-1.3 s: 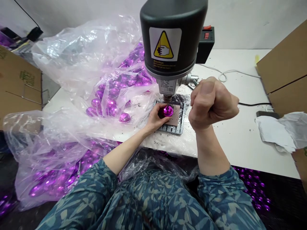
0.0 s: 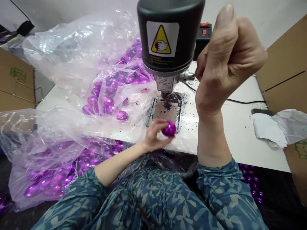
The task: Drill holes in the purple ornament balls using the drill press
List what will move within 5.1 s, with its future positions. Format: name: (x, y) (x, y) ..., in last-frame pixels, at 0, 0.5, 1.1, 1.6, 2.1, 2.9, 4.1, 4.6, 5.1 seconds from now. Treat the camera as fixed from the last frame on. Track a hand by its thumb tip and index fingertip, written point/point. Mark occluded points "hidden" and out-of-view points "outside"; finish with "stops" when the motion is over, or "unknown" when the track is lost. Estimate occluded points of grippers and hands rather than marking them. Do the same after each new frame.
purple ornament ball: (125, 102) (125, 102) (135, 98) (155, 109) (160, 104) (166, 108) (165, 108) (177, 154) hidden
drill press lever with red knob: (197, 74) (193, 71) (195, 72) (195, 72) (196, 73) (195, 73) (191, 87) (196, 75) (190, 71)
left hand: (173, 137)/(170, 126) (164, 136)/(169, 133) (140, 101)/(141, 97) (158, 111)/(153, 104) (162, 109)/(158, 100) (169, 114)/(165, 104) (170, 114)/(164, 104) (177, 163)/(177, 153) (152, 125)/(158, 122)

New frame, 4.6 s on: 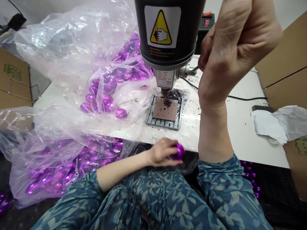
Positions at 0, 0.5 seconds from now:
drill press lever with red knob: (199, 67) (193, 63)
left hand: (177, 160)/(177, 150) (152, 122)/(158, 119)

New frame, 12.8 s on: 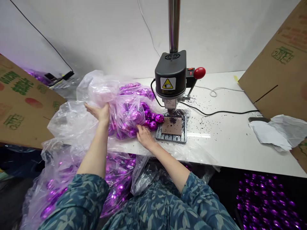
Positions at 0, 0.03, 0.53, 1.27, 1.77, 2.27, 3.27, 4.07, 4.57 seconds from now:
purple ornament ball: hidden hidden hidden (152, 124) (163, 125) (162, 126) (170, 123) stops
drill press lever with red knob: (196, 79) (196, 79) (196, 79) (196, 78) (197, 82) (193, 79) (193, 80) (186, 94) (183, 100)

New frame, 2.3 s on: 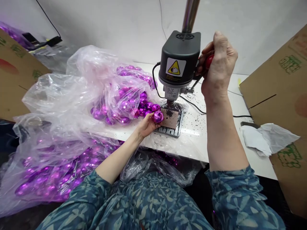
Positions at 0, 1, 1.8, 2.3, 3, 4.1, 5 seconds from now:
purple ornament ball: (158, 117) (167, 116) (168, 115) (168, 115) (168, 115) (162, 160) hidden
purple ornament ball: hidden hidden (135, 121) (135, 121) (135, 121) (135, 121) (115, 135)
drill press lever with red knob: (204, 68) (204, 70) (194, 83) (188, 91) (189, 95) (189, 91) (191, 87)
left hand: (156, 111)/(159, 114) (168, 120)/(167, 111) (171, 120)/(167, 111) (171, 120)/(166, 111) (171, 119)/(166, 111) (162, 167)/(163, 164) (123, 139)/(117, 135)
right hand: (236, 4)/(202, 52) (222, 30)/(206, 59) (220, 47)/(202, 44) (197, 82)/(195, 110) (191, 102)/(192, 116) (222, 59)/(204, 83) (204, 59)/(201, 88)

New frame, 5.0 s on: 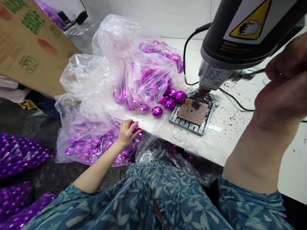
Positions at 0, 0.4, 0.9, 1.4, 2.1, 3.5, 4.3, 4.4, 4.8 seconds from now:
purple ornament ball: (134, 127) (181, 127) (188, 107) (195, 106) (198, 109) (197, 109) (191, 161) (188, 155) hidden
drill press lever with red knob: (263, 70) (268, 73) (290, 70) (298, 71) (299, 71) (257, 85) (274, 72) (277, 69) (282, 67)
left hand: (141, 128)/(136, 123) (179, 121)/(178, 117) (186, 106)/(183, 100) (194, 112)/(189, 101) (195, 116)/(194, 103) (195, 116)/(194, 104) (183, 169)/(190, 167) (184, 163)/(190, 160) (173, 110)/(174, 101)

